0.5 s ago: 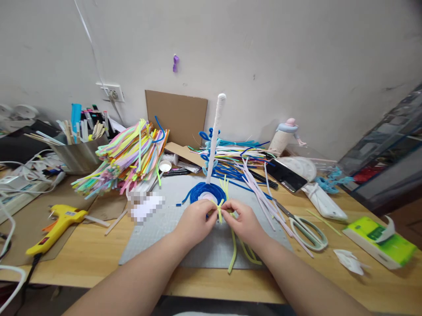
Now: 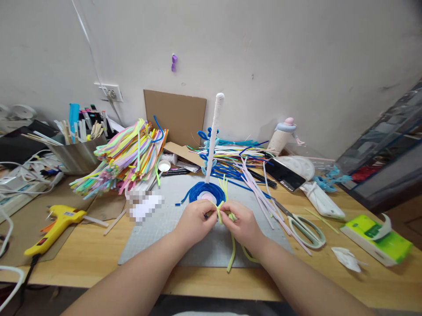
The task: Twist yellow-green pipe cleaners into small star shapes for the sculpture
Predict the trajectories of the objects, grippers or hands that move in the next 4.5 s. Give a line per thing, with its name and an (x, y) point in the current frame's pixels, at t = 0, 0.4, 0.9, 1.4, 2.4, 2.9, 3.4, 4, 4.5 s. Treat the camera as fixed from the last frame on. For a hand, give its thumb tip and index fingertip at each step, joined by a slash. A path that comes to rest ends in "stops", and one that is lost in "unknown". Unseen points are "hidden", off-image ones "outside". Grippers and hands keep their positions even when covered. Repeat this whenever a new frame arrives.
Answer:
small yellow-green pipe cleaner star: (219, 211) (217, 205) (219, 205) (218, 208) (217, 212) (221, 201) (221, 201) (221, 207) (222, 207)
left hand: (217, 213)/(217, 219) (214, 204)/(218, 207) (215, 207)/(216, 207) (215, 211)/(216, 212) (214, 214)/(215, 221) (215, 208)/(213, 195) (215, 203)/(215, 205) (216, 201)/(216, 202) (198, 192)/(222, 191)
right hand: (221, 213)/(220, 216) (227, 204)/(224, 200) (224, 206)/(223, 208) (222, 210)/(220, 212) (221, 215)/(219, 219) (226, 204)/(224, 206) (230, 196)/(227, 197) (220, 206)/(222, 207) (223, 203)/(225, 207)

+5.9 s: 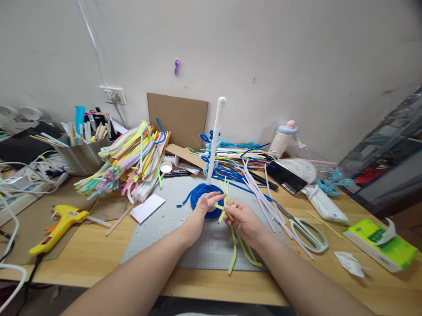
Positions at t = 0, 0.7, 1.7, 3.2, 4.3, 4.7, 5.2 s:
small yellow-green pipe cleaner star: (224, 210) (225, 206) (215, 206) (219, 217) (219, 231) (219, 237) (239, 240)
white-handled scissors: (298, 226) (298, 226) (298, 226) (318, 223) (249, 251) (251, 263) (267, 264)
left hand: (203, 196)/(226, 197) (217, 201)/(219, 199) (217, 205)/(212, 208) (226, 213)/(226, 211) (230, 222)/(226, 227) (231, 230)/(228, 235) (251, 235)/(248, 239)
right hand: (225, 205)/(227, 209) (226, 204)/(227, 207) (239, 203)/(220, 196) (319, 231)/(317, 229) (242, 262)/(246, 266) (240, 268)/(246, 277) (257, 271)/(259, 282)

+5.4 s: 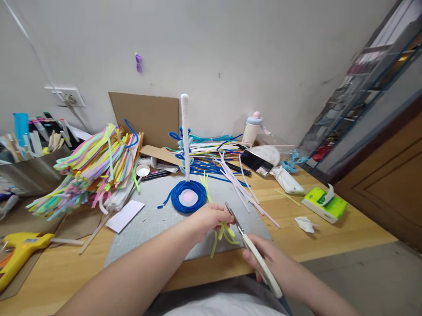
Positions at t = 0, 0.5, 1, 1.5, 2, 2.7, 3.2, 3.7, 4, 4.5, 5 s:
small yellow-green pipe cleaner star: (224, 228) (235, 225) (218, 217) (196, 206) (200, 210) (199, 205) (198, 202) (175, 193) (175, 193) (180, 193) (186, 199)
white-handled scissors: (248, 242) (259, 239) (269, 201) (264, 203) stops
long yellow-green pipe cleaner: (215, 239) (215, 239) (215, 239) (215, 239) (215, 239) (215, 239) (215, 239) (215, 239) (210, 233) (226, 169) (226, 176)
left hand: (234, 219)/(233, 223) (248, 217)/(244, 219) (221, 214)/(217, 211) (193, 199)/(194, 202) (195, 203)/(193, 206) (195, 205)/(193, 206) (195, 204)/(193, 194) (180, 189)/(179, 194) (180, 190)/(177, 193) (184, 194)/(184, 196) (188, 197)/(190, 200)
right hand: (240, 250)/(243, 257) (248, 242)/(256, 256) (266, 204)/(272, 209) (195, 204)/(195, 208) (197, 205)/(200, 211) (201, 200)/(203, 204) (199, 202)/(201, 204) (213, 194)/(212, 195) (217, 245)/(211, 242) (239, 165)/(235, 162) unknown

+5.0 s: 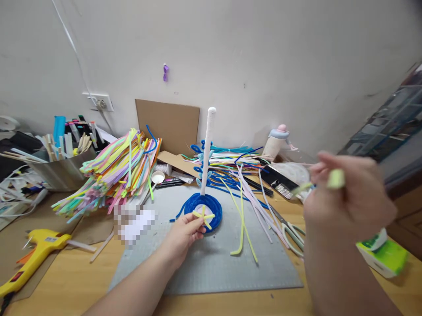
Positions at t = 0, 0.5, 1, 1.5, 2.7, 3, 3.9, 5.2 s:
small yellow-green pipe cleaner star: (203, 218) (206, 217) (206, 219) (208, 221) (208, 220) (210, 221) (209, 222) outside
long yellow-green pipe cleaner: (258, 205) (257, 213) (257, 230) (257, 233) (254, 234) (254, 233) (256, 235) hidden
left hand: (207, 217)/(207, 219) (209, 217)/(205, 222) (210, 218)/(206, 225) (212, 221)/(210, 227) (212, 223)/(209, 222) (213, 225)/(211, 222) (212, 223)/(210, 226) outside

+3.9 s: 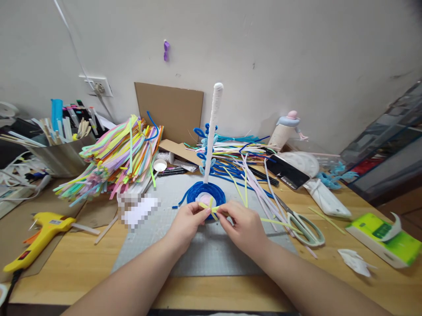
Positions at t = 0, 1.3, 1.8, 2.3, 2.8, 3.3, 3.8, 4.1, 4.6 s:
small yellow-green pipe cleaner star: (212, 209) outside (226, 259) (216, 218) (214, 246) (214, 230) (212, 208) stops
long yellow-green pipe cleaner: (265, 220) (251, 236) (78, 218) (200, 163) (190, 172) (132, 244) (182, 188) (180, 188) (176, 189)
left hand: (214, 209)/(212, 213) outside (219, 253)/(224, 257) (214, 219)/(214, 220) (210, 244)/(213, 244) (210, 234)/(211, 235) (212, 210)/(215, 210) (213, 211)/(207, 206) (212, 208)/(205, 201)
right hand: (221, 215)/(218, 216) outside (240, 256)/(226, 262) (220, 219)/(217, 219) (215, 246)/(214, 240) (216, 228)/(212, 228) (215, 209)/(213, 210) (213, 210)/(211, 210) (212, 212)/(210, 211)

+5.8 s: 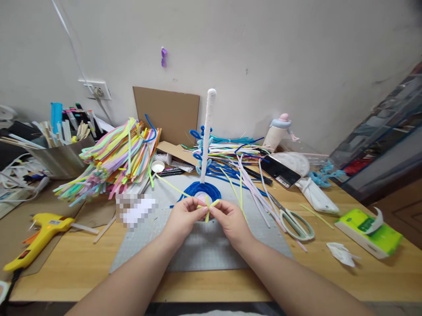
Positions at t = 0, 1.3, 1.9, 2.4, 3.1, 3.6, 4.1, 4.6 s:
small yellow-green pipe cleaner star: (208, 208) (213, 205) (210, 207) (209, 206) (205, 202) (206, 206) (208, 210) (196, 194)
long yellow-green pipe cleaner: (177, 189) (178, 254) (201, 263) (216, 261) (224, 261) (237, 265) (239, 259) (232, 194)
left hand: (212, 207)/(205, 208) (210, 216)/(217, 214) (211, 208)/(206, 209) (211, 205)/(207, 206) (206, 201)/(209, 207) (206, 202)/(207, 202) (211, 209)/(214, 211) (198, 193)/(203, 195)
right hand: (210, 207)/(209, 213) (212, 205)/(213, 212) (210, 208)/(209, 214) (211, 207)/(207, 212) (206, 211)/(206, 214) (206, 210)/(207, 210) (213, 210)/(209, 213) (232, 190)/(229, 183)

